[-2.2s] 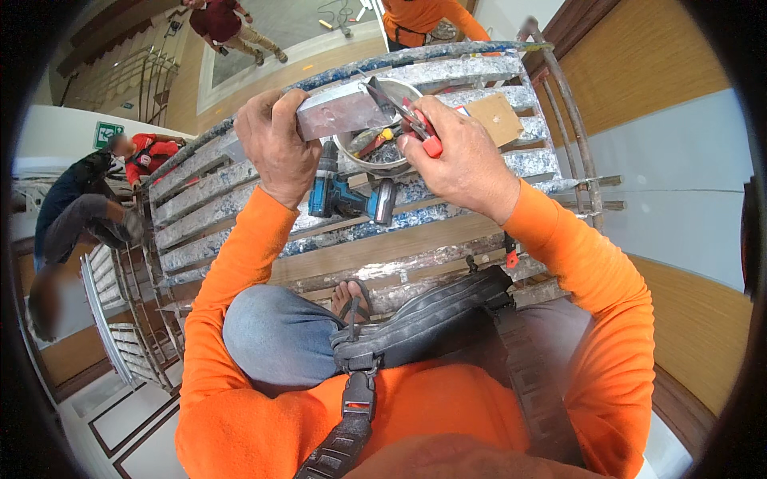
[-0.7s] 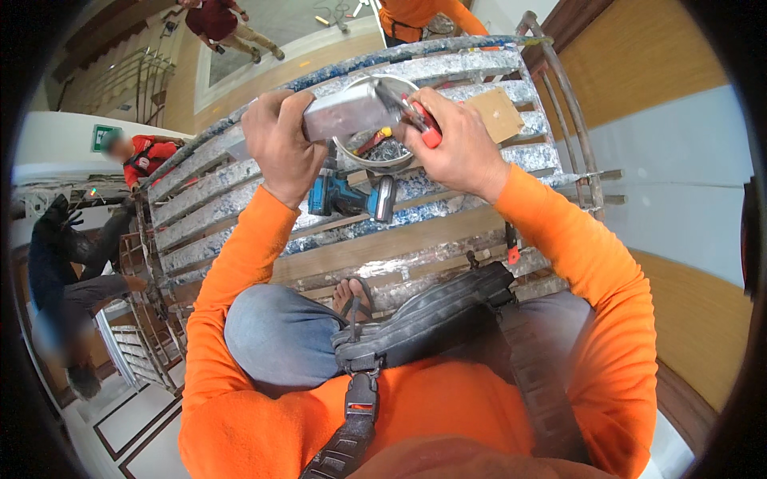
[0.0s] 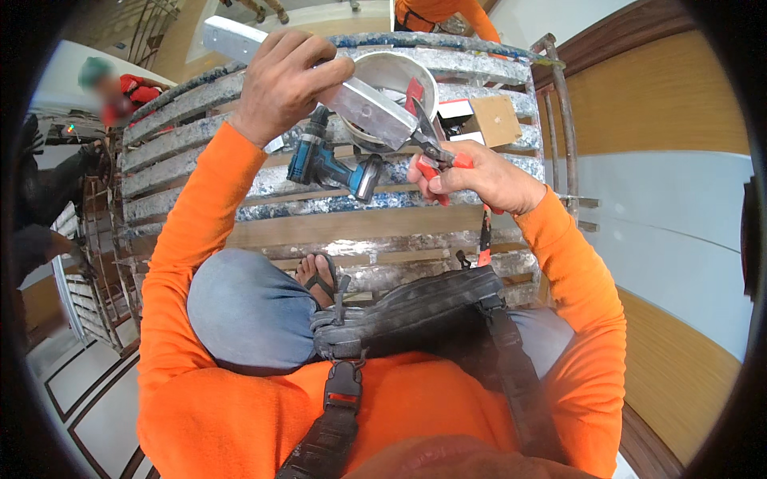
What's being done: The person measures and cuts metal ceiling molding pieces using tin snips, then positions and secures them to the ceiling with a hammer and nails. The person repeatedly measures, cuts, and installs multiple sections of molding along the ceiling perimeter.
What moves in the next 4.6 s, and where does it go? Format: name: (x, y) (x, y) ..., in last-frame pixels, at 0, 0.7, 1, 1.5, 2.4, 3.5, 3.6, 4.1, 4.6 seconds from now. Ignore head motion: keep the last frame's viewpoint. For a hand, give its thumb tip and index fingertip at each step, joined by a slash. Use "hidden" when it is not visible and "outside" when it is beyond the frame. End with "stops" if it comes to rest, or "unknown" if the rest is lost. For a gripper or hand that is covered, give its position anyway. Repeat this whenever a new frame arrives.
silver metal channel piece: (324, 81) (335, 59) (333, 32) outside (369, 4) (356, 11) stops
red-handled tin snips: (436, 154) (421, 150) (400, 147) (436, 103) (423, 126) (416, 119) (414, 119) (416, 134) (416, 136)
left hand: (327, 76)/(341, 68) (303, 45)/(302, 12) outside outside outside outside outside outside outside
right hand: (434, 186)/(418, 181) (412, 182)/(397, 169) (389, 185)/(368, 160) (414, 134)/(395, 117) (400, 142)/(398, 160) (392, 152)/(377, 131) (392, 153)/(376, 132) (389, 146)/(389, 158) (395, 155)/(388, 167)

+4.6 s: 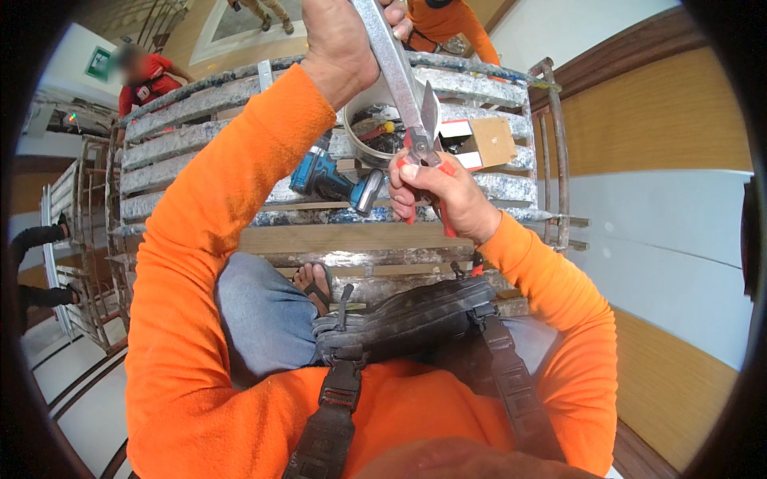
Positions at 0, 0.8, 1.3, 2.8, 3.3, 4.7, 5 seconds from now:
silver metal channel piece: (379, 34) (379, 37) (379, 40) outside outside outside outside
red-handled tin snips: (423, 153) (427, 140) (423, 150) (448, 59) (398, 50) (420, 54) (486, 26)
right hand: (403, 170)/(395, 181) (407, 165)/(394, 145) (401, 166)/(400, 176) (419, 88)/(417, 75) (370, 82)/(367, 71) (395, 74)/(381, 87) (474, 47)/(495, 23)

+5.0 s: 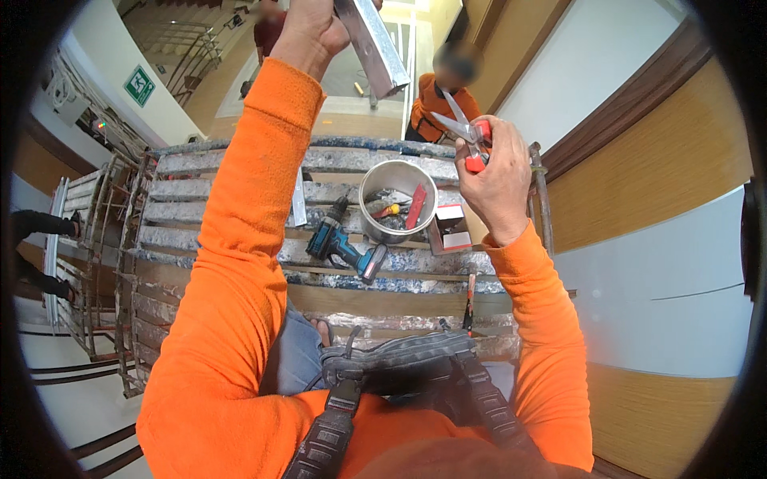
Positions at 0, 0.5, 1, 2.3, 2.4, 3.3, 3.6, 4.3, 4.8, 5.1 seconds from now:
silver metal channel piece: (363, 26) (383, 27) (393, 39) (369, 53) (370, 53) (398, 49) (398, 49) (384, 45) (398, 49) (405, 53)
red-handled tin snips: (469, 133) (473, 126) (465, 137) (438, 164) (449, 146) (460, 136) (455, 141) (425, 155) (421, 142) (426, 141)
left hand: outside outside outside outside outside outside/(404, 9) (391, 1)/(400, 8) outside outside outside
right hand: (460, 149)/(475, 130) (485, 132)/(495, 113) (459, 150)/(475, 131) (436, 178)/(437, 157) (451, 160)/(455, 136) (453, 148)/(471, 134) (442, 156)/(464, 141) (411, 177)/(411, 178) (401, 158)/(398, 160) (404, 154)/(403, 166)

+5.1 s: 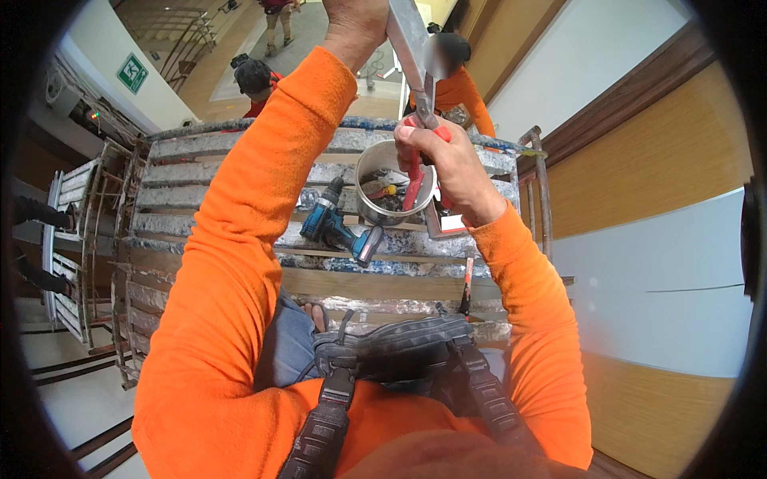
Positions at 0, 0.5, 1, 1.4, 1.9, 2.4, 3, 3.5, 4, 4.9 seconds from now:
silver metal channel piece: (404, 26) (382, 14) (373, 19) (382, 8) outside (365, 5) (376, 9) (384, 17) (383, 29) (389, 20)
red-handled tin snips: (425, 117) (419, 130) (470, 102) (462, 100) (444, 104) (467, 71) (459, 90) (456, 103) (455, 108) (461, 83)
left hand: outside outside outside outside outside outside outside outside outside/(371, 4) outside
right hand: (402, 131)/(401, 144) (403, 149)/(392, 145) (461, 115)/(477, 92) (442, 104)/(460, 93) (416, 111)/(424, 108) (458, 89)/(481, 61) (440, 101)/(456, 105) (438, 122)/(442, 133) (436, 122)/(426, 132) (438, 99)/(454, 61)

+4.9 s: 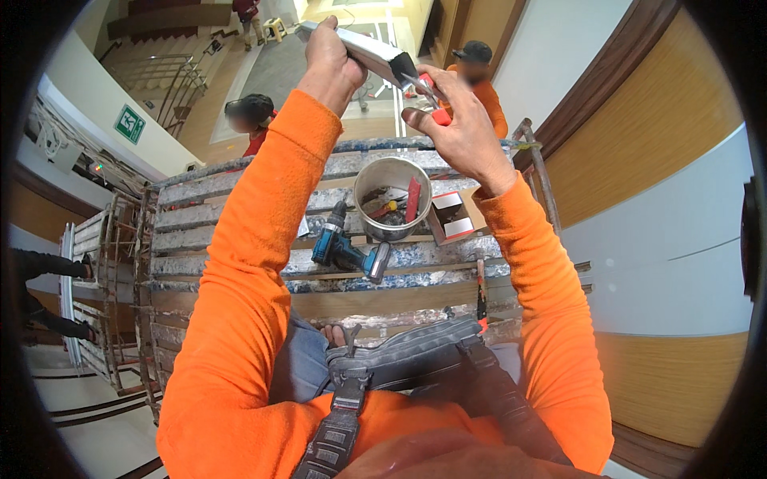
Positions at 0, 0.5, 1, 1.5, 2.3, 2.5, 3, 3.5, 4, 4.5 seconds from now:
silver metal channel piece: (357, 46) (359, 45) (362, 47) (365, 48) (392, 43) (411, 61) (409, 67) (377, 107) (378, 100) (366, 171)
red-handled tin snips: (428, 93) (432, 102) (443, 95) (445, 93) (494, 76) (478, 89) (480, 93) (443, 125) (447, 109) (413, 177)
left hand: (327, 18)/(346, 27) (317, 8)/(330, 22) (324, 20)/(344, 24) (329, 21)/(350, 24) (392, 40)/(388, 60) (432, 83)/(428, 40) (426, 78)/(416, 57) (388, 114)/(380, 95) (396, 108)/(384, 93) (378, 181)/(371, 163)
right hand: (409, 114)/(418, 74) (410, 119)/(412, 74) (423, 109)/(431, 79) (426, 100)/(443, 92) (479, 81)/(483, 84) (460, 93)/(464, 96) (452, 96)/(455, 97) (421, 122)/(434, 132) (421, 120)/(431, 105) (405, 185)/(415, 187)

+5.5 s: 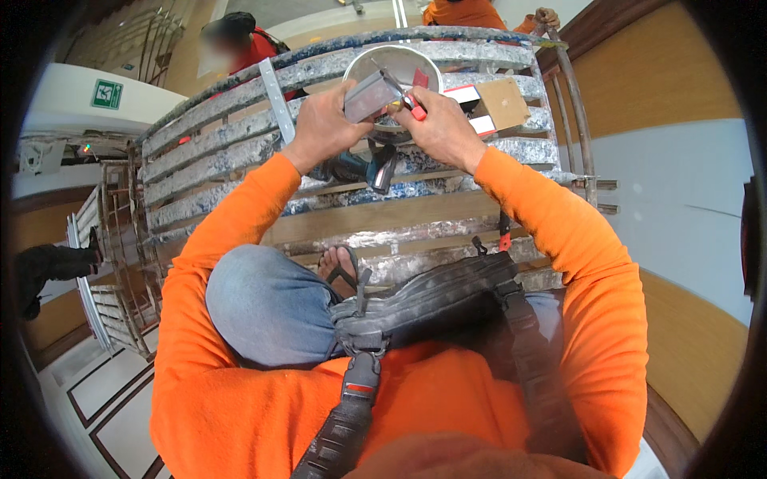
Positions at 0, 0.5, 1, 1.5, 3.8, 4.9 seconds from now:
silver metal channel piece: (360, 103) (359, 104) (359, 104) (355, 102) (355, 99) (349, 71)
red-handled tin snips: (407, 101) (411, 100) (408, 99) (408, 94) (407, 94) (425, 85)
left hand: (372, 122)/(363, 94) (368, 119)/(367, 94) (368, 111)/(367, 91) (369, 107)/(369, 88) (377, 111)/(370, 97) (357, 81)/(352, 58)
right hand: (392, 113)/(410, 115) (401, 112)/(421, 111) (397, 109)/(413, 91) (394, 105)/(411, 86) (402, 105)/(405, 71) (418, 105)/(426, 88)

